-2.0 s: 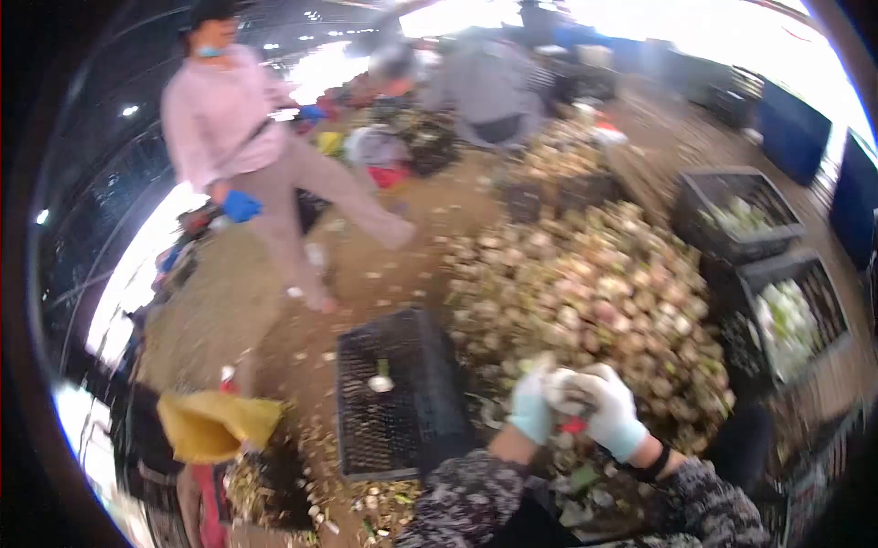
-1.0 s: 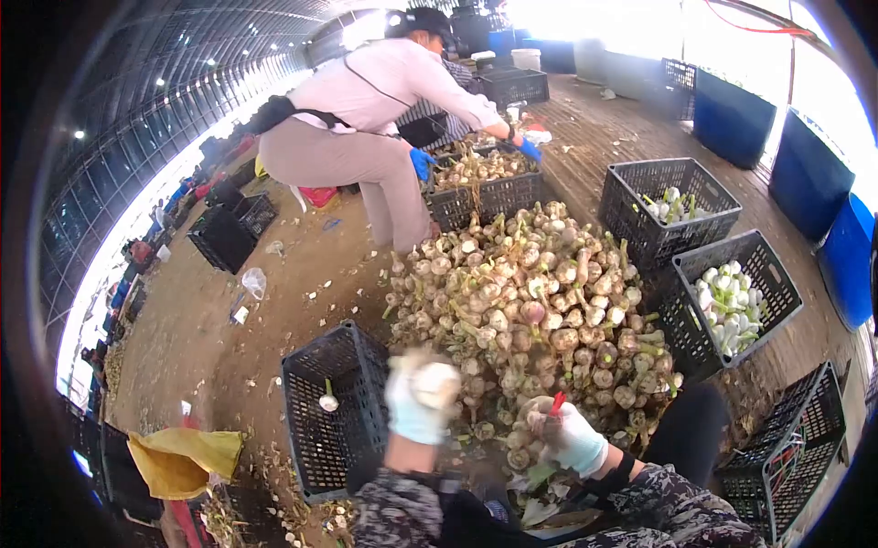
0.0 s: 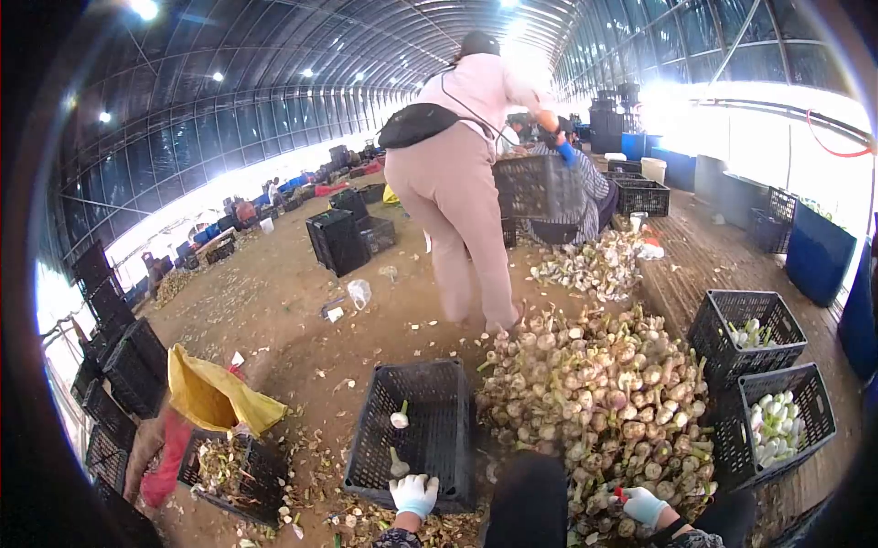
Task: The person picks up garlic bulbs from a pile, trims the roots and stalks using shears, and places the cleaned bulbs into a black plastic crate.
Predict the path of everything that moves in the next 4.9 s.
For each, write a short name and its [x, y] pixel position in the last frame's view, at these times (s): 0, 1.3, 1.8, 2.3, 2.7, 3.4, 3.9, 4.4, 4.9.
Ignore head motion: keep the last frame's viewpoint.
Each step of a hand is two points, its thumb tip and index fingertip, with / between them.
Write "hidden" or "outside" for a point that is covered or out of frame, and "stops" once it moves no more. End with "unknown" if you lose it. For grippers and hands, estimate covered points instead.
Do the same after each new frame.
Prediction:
red-handled trimming tool: [619, 495] hidden hidden hidden hidden outside [623, 510] [642, 498] [639, 484]
garlic bulb with green stalk: hidden hidden hidden hidden hidden hidden [622, 487] [601, 482] [606, 477]
left hand: [434, 478]/[425, 478] [625, 498]/[626, 491] [607, 259]/[604, 275] [569, 296]/[568, 302] [645, 498]/[643, 498] [600, 501]/[604, 497] [611, 469]/[614, 477] [596, 466]/[614, 466] [608, 495]/[602, 459]
right hand: [619, 505]/[614, 505] [747, 523]/[745, 517] [722, 521]/[718, 521] [719, 541]/[715, 544] unknown

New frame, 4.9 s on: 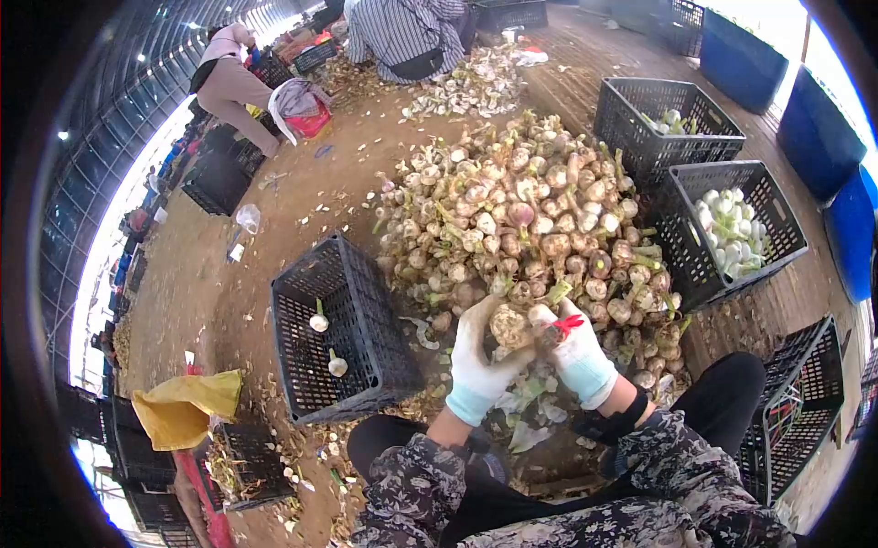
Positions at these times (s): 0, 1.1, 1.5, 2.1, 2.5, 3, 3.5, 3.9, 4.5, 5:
red-handled trimming tool: [561, 327] [549, 343] [564, 349] [612, 294] [568, 348] [583, 346] [561, 363] [541, 399] [555, 363] [537, 362]
garlic bulb with green stalk: [510, 326] [516, 327] [539, 334] [507, 350] [524, 357] [522, 359] [519, 350] [503, 350] [488, 370] [482, 368]
left hand: [525, 349]/[494, 302] [526, 340]/[492, 300] [550, 361]/[531, 320] [518, 370]/[518, 327] [538, 384]/[528, 319] [539, 380]/[528, 328] [533, 368]/[521, 317] [508, 333]/[512, 325] [485, 333]/[499, 322] [486, 332]/[505, 329]
right hand: [537, 313]/[535, 306] [535, 334]/[530, 327] [558, 334]/[544, 326] [607, 294]/[594, 302] [537, 346]/[539, 329] [554, 342]/[557, 347] [551, 349]/[555, 340] [528, 384]/[537, 370] [550, 358]/[549, 335] [530, 371]/[528, 351]

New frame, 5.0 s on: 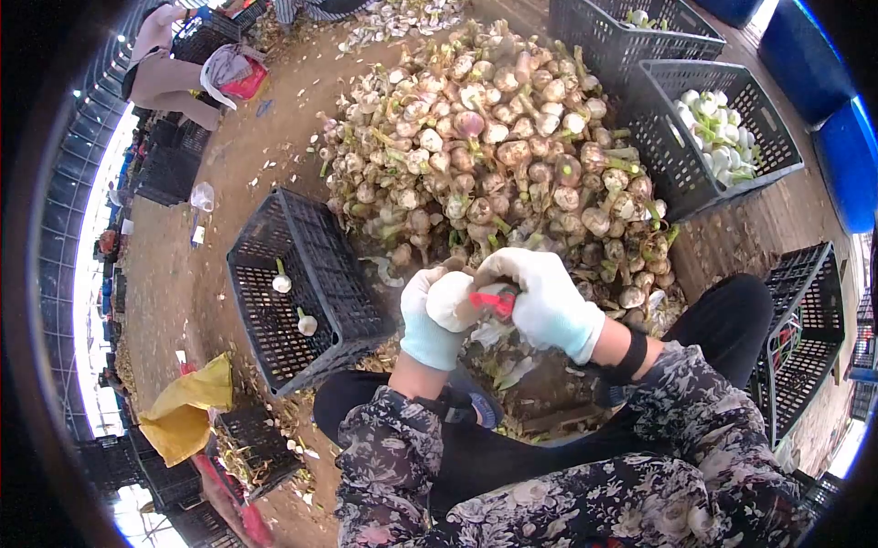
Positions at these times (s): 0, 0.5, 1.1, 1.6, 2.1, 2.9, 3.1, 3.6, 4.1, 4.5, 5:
red-handled trimming tool: [490, 301] [461, 452] [490, 376] [515, 303] [557, 264] [514, 295] [545, 283] [578, 286] [565, 281] [610, 222] [558, 278]
garlic bulb with green stalk: [453, 300] [395, 290] [285, 251] [297, 296] [313, 341] stops
garlic bulb with green stalk: hidden hidden hidden [460, 271] [434, 297] [435, 295] [443, 295] [464, 348] [461, 368] [446, 379] [484, 313]
left hand: [431, 267]/[453, 260] [375, 260]/[392, 250] [410, 240]/[395, 226] [451, 253]/[498, 246] [506, 308]/[441, 237] [439, 265]/[451, 237] [460, 265]/[476, 245] [497, 317]/[503, 263] [504, 324]/[508, 284] [480, 351]/[502, 275] [503, 332]/[492, 257]
right hand: [483, 313]/[476, 288] [473, 382]/[464, 368] [621, 297]/[621, 290] [522, 273]/[509, 248] [501, 277]/[495, 251] [502, 280]/[493, 263] [510, 277]/[507, 262] [538, 281]/[540, 290] [547, 273]/[538, 286] [573, 246]/[563, 255] [522, 299]/[524, 263]

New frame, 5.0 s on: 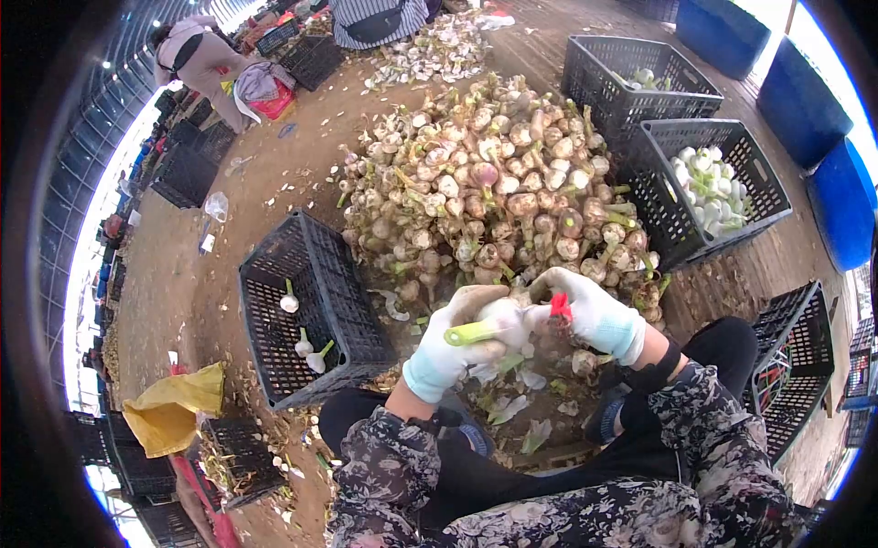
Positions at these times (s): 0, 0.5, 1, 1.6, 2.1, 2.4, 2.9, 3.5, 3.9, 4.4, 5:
red-handled trimming tool: [558, 311] [552, 331] [555, 312] [548, 276] [507, 331] [559, 236] [564, 208] [548, 274] [530, 276] [537, 278] [538, 274]
garlic bulb with green stalk: [503, 323] [482, 329] [477, 310] [463, 309] [413, 321] [373, 322] [343, 329] [310, 337] stops
garlic bulb with long stalk: hidden hidden hidden hidden hidden hidden hidden [461, 289] [469, 290] [474, 285] [487, 292]
left hand: [509, 353]/[503, 291] [464, 298]/[473, 286] [455, 296]/[456, 275] [437, 287]/[443, 277] [400, 286]/[400, 272] [337, 295]/[329, 290] [288, 306]/[268, 308] [455, 294]/[461, 269] [487, 315]/[451, 264] [495, 310]/[457, 260] [499, 312]/[468, 260]
right hand: [527, 327]/[530, 298] [507, 321]/[509, 295] [535, 313]/[534, 297] [524, 288]/[524, 282] [513, 328]/[512, 327] [572, 222]/[568, 200] [569, 219]/[562, 205] [507, 290]/[496, 265] [490, 270]/[488, 267] [508, 268]/[500, 263] [521, 282]/[512, 271]

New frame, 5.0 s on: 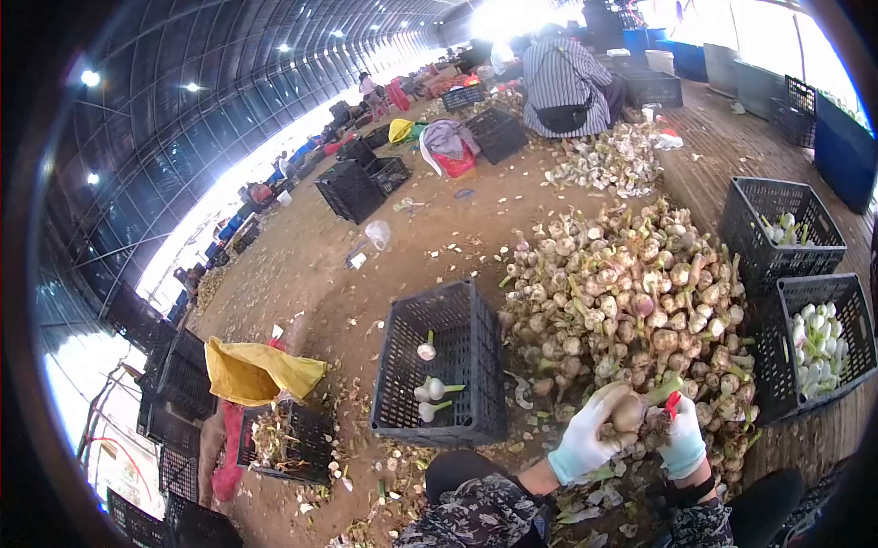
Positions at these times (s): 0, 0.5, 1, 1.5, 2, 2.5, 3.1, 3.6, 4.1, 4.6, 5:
red-handled trimming tool: [668, 408] [677, 417] [667, 407] [659, 437] [694, 419] [648, 468] [610, 457] [605, 452] [625, 442] [630, 446] [628, 415]
garlic bulb with long stalk: [628, 412] [629, 411] [627, 409] [626, 420] [635, 440] [624, 440] [610, 411] [604, 413] [598, 434] [597, 435] [490, 377]
left hand: [632, 430]/[627, 385] [620, 411]/[628, 393] [621, 406]/[629, 395] [625, 410]/[635, 401] [624, 446]/[640, 421] [628, 466]/[632, 420] [600, 401]/[608, 391] [587, 395]/[607, 394] [587, 413]/[599, 402] [593, 409]/[611, 386] [488, 361]/[462, 343]
right hand: [653, 411]/[650, 401] [655, 405]/[651, 390] [649, 412]/[645, 403] [639, 432]/[649, 405] [691, 411]/[674, 416] [657, 464]/[652, 436] [612, 433]/[627, 421] [606, 434]/[623, 422] [621, 429]/[625, 417] [613, 440]/[620, 421] [622, 411]/[634, 413]

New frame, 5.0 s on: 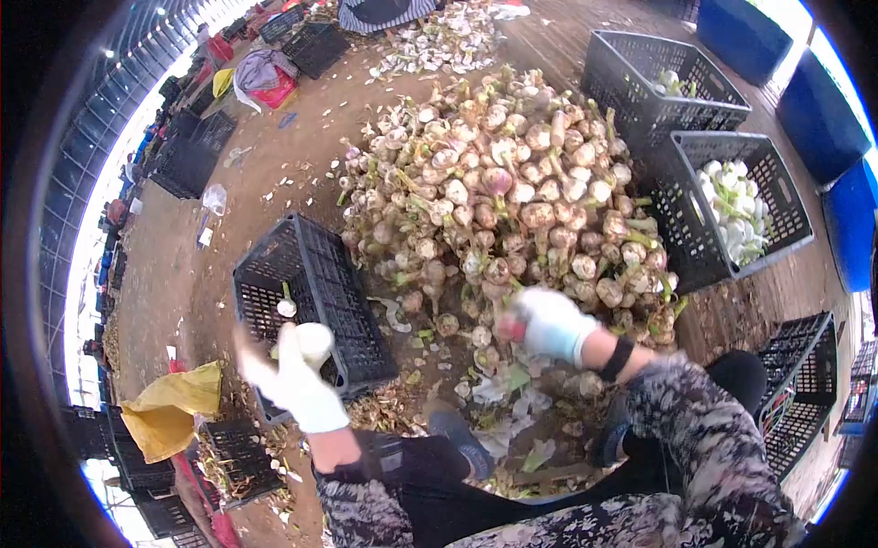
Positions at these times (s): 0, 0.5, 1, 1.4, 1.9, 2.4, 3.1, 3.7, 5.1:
red-handled trimming tool: [513, 326] [501, 208] [558, 311] [533, 332] [508, 367] [542, 353] [545, 359] [569, 311] [567, 352]
garlic bulb with long stalk: [311, 344] [293, 324] hidden hidden hidden hidden hidden hidden hidden
purplish garlic bulb: hidden [485, 195] [462, 331] [467, 336] [459, 346] [477, 344] [488, 349] [477, 345] [495, 368]
left hand: [290, 332]/[258, 318] [386, 321]/[372, 298] [463, 342]/[455, 298] [480, 357]/[442, 299] [422, 320]/[467, 309] [474, 347]/[455, 300] [475, 353]/[485, 306] [477, 371]/[471, 300] [513, 393]/[497, 330]
right hand: [502, 325]/[520, 321] [490, 219]/[490, 219] [505, 313]/[497, 302] [492, 318]/[492, 302] [486, 358]/[482, 335] [510, 346]/[514, 328] [516, 346]/[513, 309] [523, 340]/[515, 327] [533, 356]/[540, 351]

